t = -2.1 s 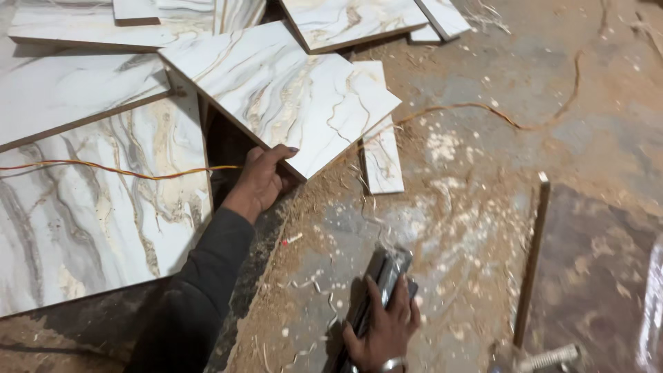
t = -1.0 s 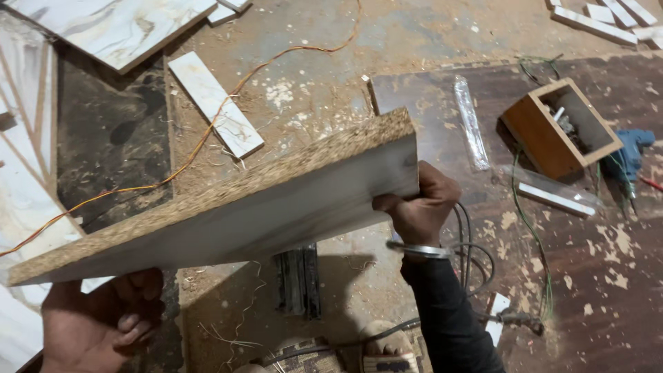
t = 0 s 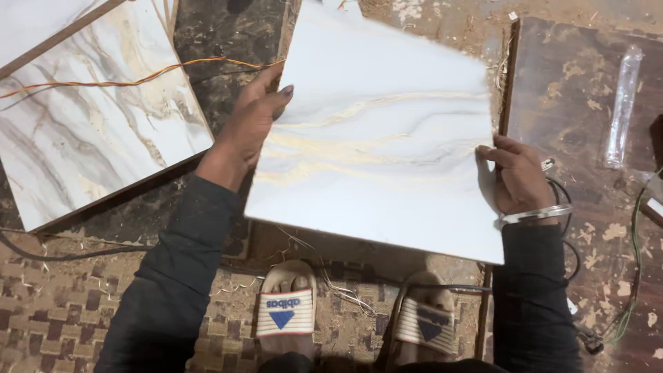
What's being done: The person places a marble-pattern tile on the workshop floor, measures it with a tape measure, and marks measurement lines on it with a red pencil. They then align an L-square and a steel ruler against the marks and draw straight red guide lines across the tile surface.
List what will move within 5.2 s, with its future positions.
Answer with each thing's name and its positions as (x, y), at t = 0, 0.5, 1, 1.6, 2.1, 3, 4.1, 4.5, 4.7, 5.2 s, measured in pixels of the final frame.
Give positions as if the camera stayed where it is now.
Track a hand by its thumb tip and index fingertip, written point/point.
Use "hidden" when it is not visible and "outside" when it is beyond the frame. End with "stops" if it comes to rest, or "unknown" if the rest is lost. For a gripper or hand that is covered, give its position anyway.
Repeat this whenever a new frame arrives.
square marble-pattern tile: (375, 140) (361, 144) (379, 172) (521, 149) (458, 155) (425, 149) (413, 160) (377, 162) (376, 162) (371, 165)
bundle of black drawer slides: (397, 214) (397, 214) (397, 214) (397, 214) (335, 193) (297, 189) (236, 193) (233, 199) (227, 208) (227, 208)
left hand: (293, 87)/(292, 58) (224, 92)/(282, 79) (277, 117)/(278, 107) (377, 221)/(377, 173) (323, 251)/(290, 192) (298, 228)/(269, 210) (245, 233)/(208, 212) (246, 227)/(212, 197) (301, 218)/(277, 183) (303, 220)/(282, 206)
right hand: (487, 151)/(483, 139) (468, 172)/(466, 170) (469, 245)/(469, 249) (511, 225)/(507, 231) (436, 227)/(432, 227) (410, 211)/(403, 209) (476, 229)/(503, 223) (441, 245)/(453, 245) (434, 240)/(449, 235) (548, 237)/(555, 231)

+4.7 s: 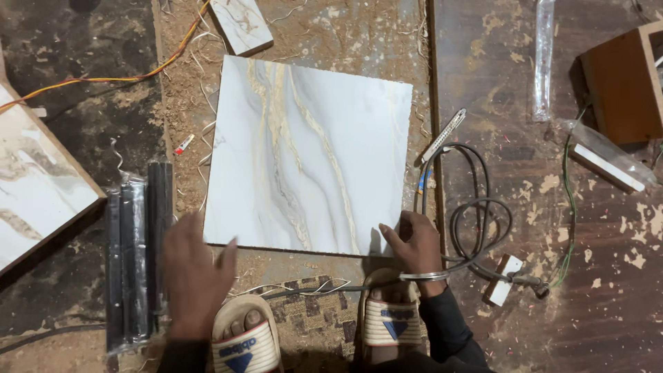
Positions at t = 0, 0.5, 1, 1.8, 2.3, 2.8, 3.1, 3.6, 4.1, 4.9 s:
left hand: (235, 242)/(195, 212) (241, 238)/(216, 226) (243, 244)/(217, 235) (256, 236)/(235, 224) (274, 236)/(258, 223) (320, 216)/(313, 200) (409, 125)/(415, 108) outside outside outside
right hand: (382, 228)/(396, 217) (487, 201)/(493, 192) (532, 186)/(554, 180) (484, 204)/(502, 192) (473, 224)/(487, 208) (607, 249)/(638, 250) (634, 305)/outside (604, 299)/(649, 314) outside outside

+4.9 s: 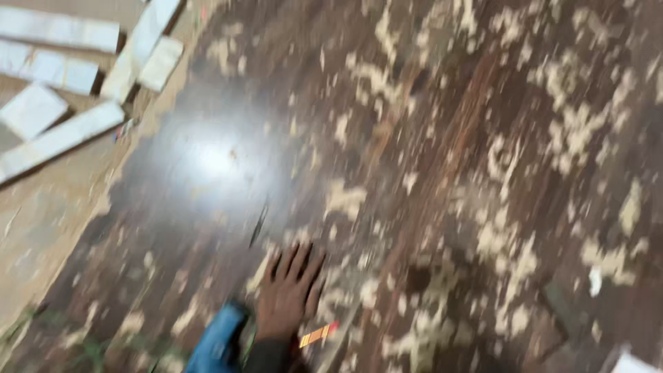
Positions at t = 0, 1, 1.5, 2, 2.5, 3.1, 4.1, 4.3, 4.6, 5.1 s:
left hand: (321, 278)/(323, 244) outside outside outside outside outside outside outside outside outside

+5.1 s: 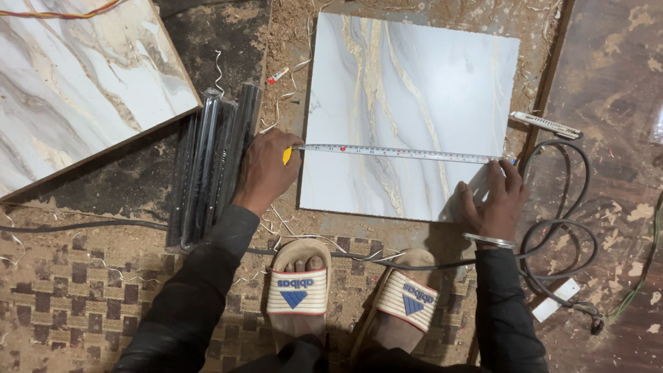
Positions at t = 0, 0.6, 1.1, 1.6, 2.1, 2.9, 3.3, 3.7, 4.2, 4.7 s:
yellow tape measure: (288, 155) (286, 152) (266, 146) (256, 134) (256, 138) (267, 148) (268, 149) (267, 150) (281, 161) (276, 189)
left hand: (296, 149)/(301, 140) (298, 152)/(296, 139) (278, 145)/(279, 133) (281, 139)/(278, 130) (281, 140)/(277, 129) (287, 151)/(281, 140) (290, 153)/(282, 145) (290, 151)/(282, 144) (287, 159)/(284, 152) (295, 184)/(275, 163)
right hand: (462, 182)/(493, 155) (462, 177)/(492, 151) (464, 175)/(491, 150) (464, 176)/(492, 150) (466, 177)/(493, 153) (467, 178)/(494, 156) (467, 178)/(493, 157) (467, 177)/(488, 166) (467, 183)/(496, 165) (444, 200)/(492, 172)

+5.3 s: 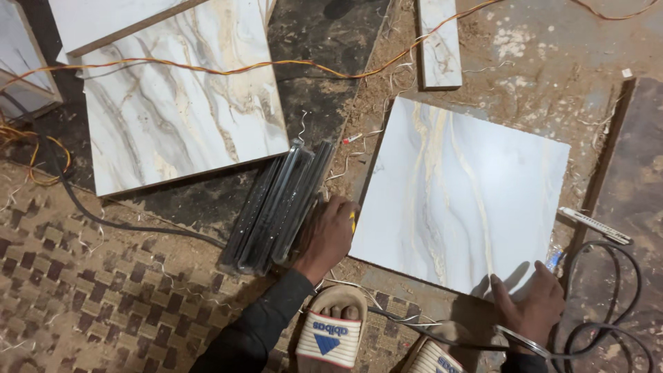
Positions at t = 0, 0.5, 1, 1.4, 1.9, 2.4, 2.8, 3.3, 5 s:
square marble-pattern tile: (463, 197) (463, 197) (456, 202) (454, 212) (445, 203) (461, 184) (433, 183) (517, 202) (428, 192)
yellow tape measure: (352, 221) (344, 226) (340, 234) (336, 241) (336, 241) (336, 241) (336, 241) hidden (332, 250)
left hand: (351, 220)/(355, 207) (347, 231)/(343, 213) (379, 235)/(356, 212) (366, 210)/(359, 210) (373, 193)/(367, 180) (386, 176)/(383, 158) (389, 195)/(383, 184) (415, 204)/(409, 191) (333, 269)/(333, 232)
right hand: (490, 278)/(537, 260) (486, 287)/(534, 271) (518, 294)/(541, 275) (546, 275)/(533, 281) (552, 287)/(540, 287) outside/(606, 345) outside outside (498, 280)/(541, 273)

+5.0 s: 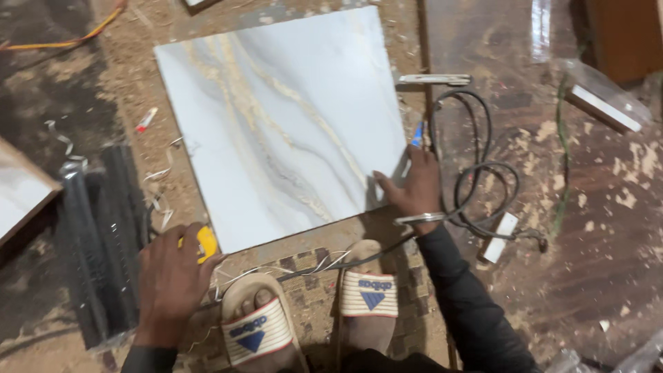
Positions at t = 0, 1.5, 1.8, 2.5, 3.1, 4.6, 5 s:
yellow tape measure: (205, 243) hidden (493, 160) (614, 191) (614, 191) hidden hidden
red pencil: outside outside outside (653, 133) (591, 156) (214, 208) (198, 96)
dark metal L-square: outside outside outside outside outside hidden (391, 291)
right hand: (377, 172)/(408, 145) (640, 251)/outside (652, 243)/outside (645, 250)/outside (646, 247)/outside (521, 227)/(528, 203) (373, 230)/(366, 222)

